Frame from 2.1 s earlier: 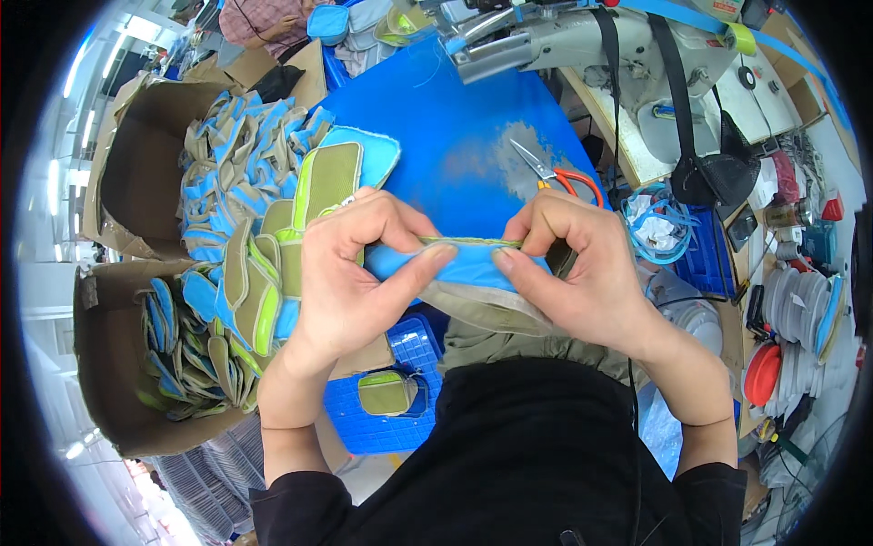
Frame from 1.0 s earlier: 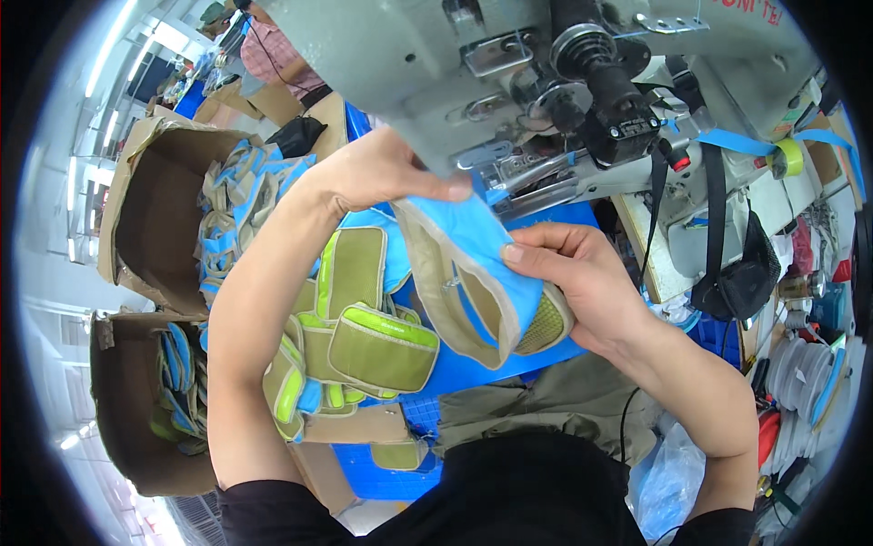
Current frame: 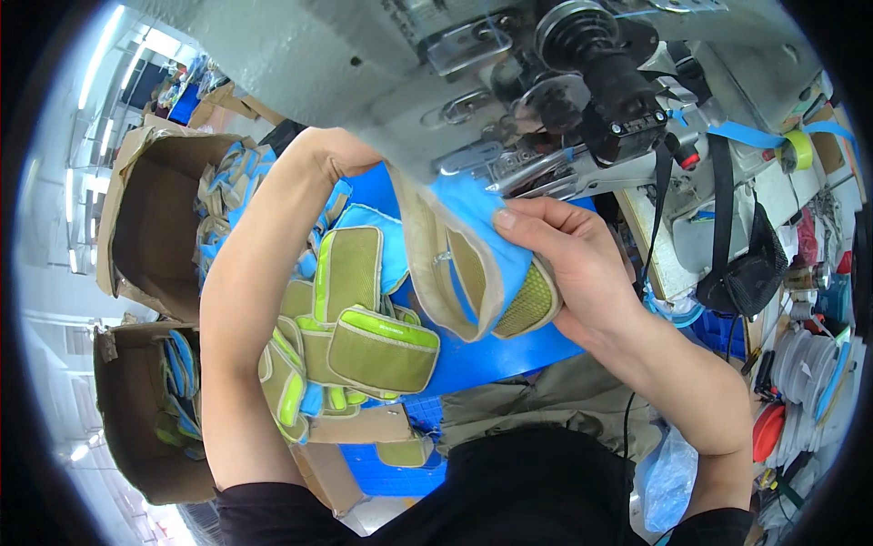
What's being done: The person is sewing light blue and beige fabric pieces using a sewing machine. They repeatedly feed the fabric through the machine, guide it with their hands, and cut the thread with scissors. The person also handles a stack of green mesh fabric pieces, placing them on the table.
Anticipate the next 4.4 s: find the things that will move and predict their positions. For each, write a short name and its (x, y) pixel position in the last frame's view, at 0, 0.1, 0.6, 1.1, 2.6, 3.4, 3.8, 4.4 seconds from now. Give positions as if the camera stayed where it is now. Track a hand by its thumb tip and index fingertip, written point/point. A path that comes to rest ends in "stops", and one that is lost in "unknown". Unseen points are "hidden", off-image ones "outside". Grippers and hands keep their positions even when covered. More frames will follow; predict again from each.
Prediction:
light blue and beige fabric pouch with green mesh panel: (472, 255) (473, 253) (473, 248) (467, 235) (487, 311) (494, 289) stops
left hand: (444, 127)/(458, 100) (447, 116)/(461, 89) (457, 113)/(477, 82) (421, 226)/(399, 190) (491, 254)/(483, 248) (513, 358)/(524, 365) (513, 361)/(529, 368) (508, 374)/(537, 368)
right hand: (503, 219)/(493, 218) (504, 214)/(493, 214) (512, 224)/(496, 222) (502, 207)/(496, 211) (501, 401)/(521, 404) (512, 227)/(535, 245) (499, 244)/(517, 248) (544, 325)/(533, 329)

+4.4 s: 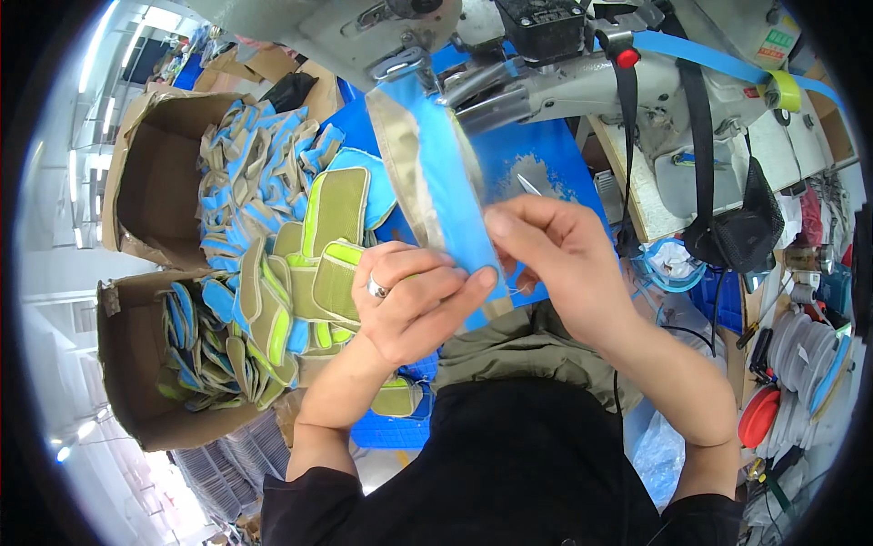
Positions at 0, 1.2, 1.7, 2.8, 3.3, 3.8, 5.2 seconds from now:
light blue and beige fabric pouch with green mesh panel: (443, 198) (427, 171) (436, 151) (438, 163) (421, 166) (439, 167) (427, 192)
left hand: (465, 292)/(487, 280) (448, 186)/(437, 164) (455, 191)/(462, 164) (449, 167)/(450, 148) (432, 147)/(425, 128) (445, 173)/(452, 155) (451, 183)/(452, 138)
right hand: (487, 229)/(481, 237) (452, 181)/(460, 168) (471, 191)/(474, 177) (452, 161)/(464, 148) (442, 151)/(458, 135) (458, 162)/(463, 142) (458, 181)/(456, 160)

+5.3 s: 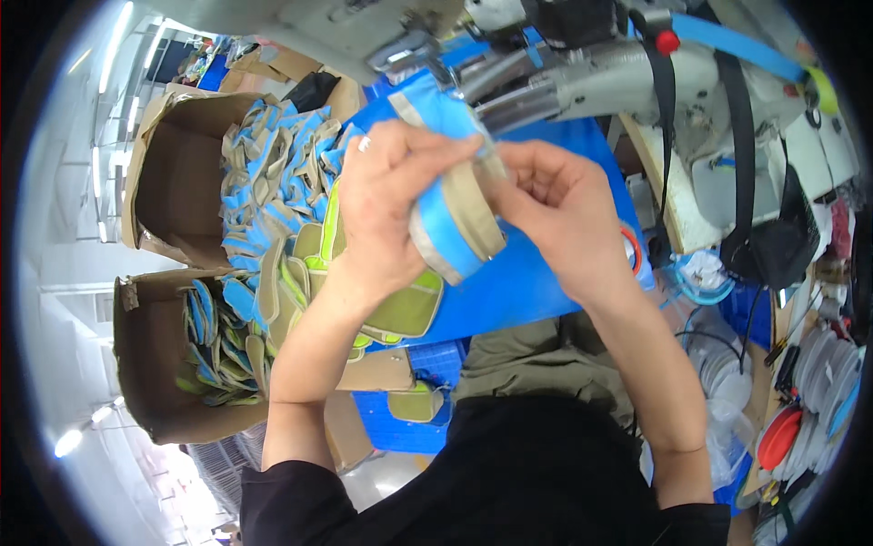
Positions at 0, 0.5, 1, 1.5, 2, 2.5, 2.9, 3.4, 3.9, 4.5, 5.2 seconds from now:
light blue and beige fabric pouch with green mesh panel: (450, 191) (465, 184) (429, 169) (419, 172) (413, 171) (457, 184) (417, 156) (457, 183) (447, 155) (430, 163) (459, 172)
left hand: (473, 196)/(473, 143) (458, 164)/(472, 118) (449, 143)/(434, 113) (435, 139)/(450, 117) (444, 157)/(446, 111) (462, 190)/(470, 135) (432, 154)/(409, 106) (458, 177)/(459, 147) (405, 160)/(402, 127) (420, 119)/(442, 116) (465, 123)/(449, 101)
right hand: (480, 184)/(479, 165) (490, 172)/(479, 147) (475, 154)/(466, 136) (472, 162)/(465, 141) (472, 158)/(465, 141) (484, 155)/(468, 136) (461, 159)/(468, 135) (472, 162)/(475, 144) (470, 130)/(483, 112) (455, 155)/(475, 139) (475, 166)/(485, 142)

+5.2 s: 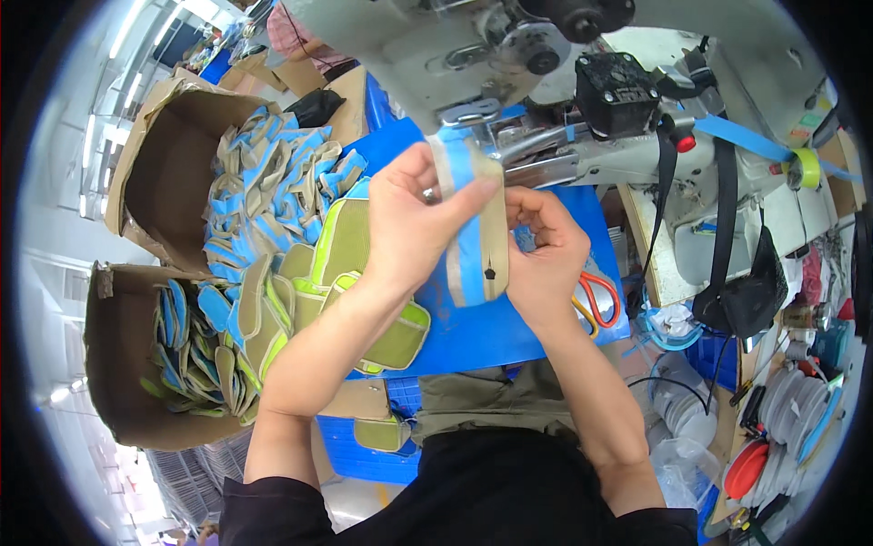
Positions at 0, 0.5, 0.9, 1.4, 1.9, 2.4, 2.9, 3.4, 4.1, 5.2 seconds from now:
light blue and beige fabric pouch with green mesh panel: (473, 222) (479, 229) (484, 233) (481, 229) (477, 239) (478, 224) (471, 211) (464, 203) (470, 199) (463, 189)
left hand: (489, 179)/(474, 154) (499, 182)/(474, 145) (507, 189)/(472, 142) (504, 184)/(480, 151) (502, 214)/(497, 205) (504, 188)/(494, 179) (494, 169)/(485, 156) (487, 205)/(492, 201) (489, 179)/(492, 174) (482, 199)/(484, 179)
right hand: (487, 218)/(500, 198) (497, 212)/(499, 190) (510, 214)/(502, 191) (517, 240)/(506, 208) (516, 286)/(511, 262) (519, 277)/(513, 250) (509, 250)/(505, 225) (510, 243)/(507, 221) (502, 229)/(500, 208) (497, 219)/(505, 193)

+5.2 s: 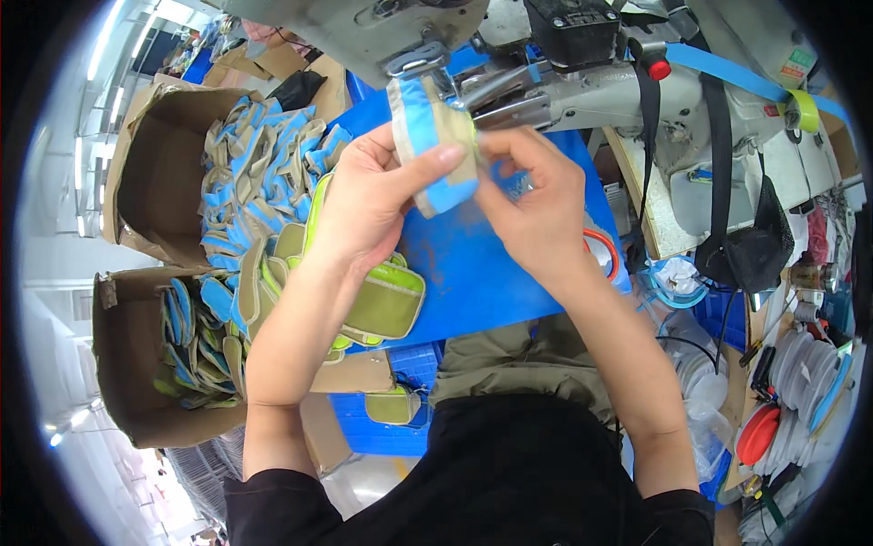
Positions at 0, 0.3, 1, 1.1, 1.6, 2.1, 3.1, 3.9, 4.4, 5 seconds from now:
light blue and beige fabric pouch with green mesh panel: (434, 143) (437, 143) (426, 136) (427, 138) (437, 140) (441, 156) (438, 152) (447, 152) (447, 157) (446, 149)
left hand: (452, 150)/(454, 131) (461, 149)/(459, 129) (440, 144)/(441, 122) (439, 142)/(444, 123) (457, 142)/(454, 120) (458, 135)/(449, 110) (453, 134)/(452, 124) (462, 138)/(462, 124) (458, 140)/(461, 133) (451, 130)/(459, 126)
right hand: (474, 172)/(478, 144) (476, 175)/(481, 154) (464, 166)/(475, 147) (466, 166)/(477, 148) (471, 169)/(478, 150) (470, 156)/(473, 134) (474, 178)/(470, 157) (483, 176)/(477, 143) (485, 198)/(485, 178) (480, 173)/(483, 153)

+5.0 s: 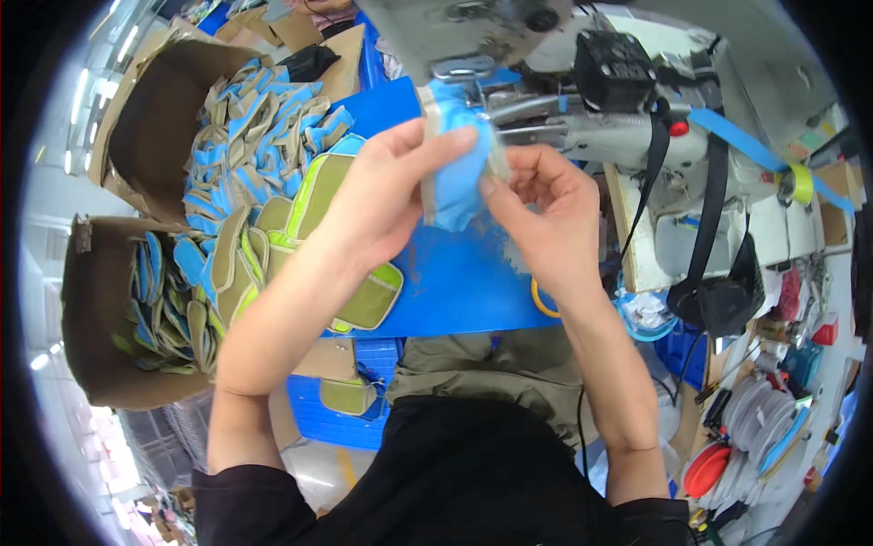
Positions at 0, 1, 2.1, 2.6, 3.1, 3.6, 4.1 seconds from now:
light blue and beige fabric pouch with green mesh panel: (457, 157) (447, 158) (443, 158) (447, 166) (449, 165) (447, 163) (460, 177)
left hand: (467, 141)/(473, 138) (461, 144)/(474, 149) (468, 165)/(460, 144) (474, 143)/(469, 121) (447, 140)/(456, 131) (457, 148)/(458, 127) (479, 152)/(470, 119)
right hand: (485, 186)/(490, 167) (480, 177)/(490, 162) (478, 177)/(482, 159) (464, 185)/(484, 154) (458, 196)/(478, 165) (457, 192)/(472, 163) (469, 192)/(481, 165)

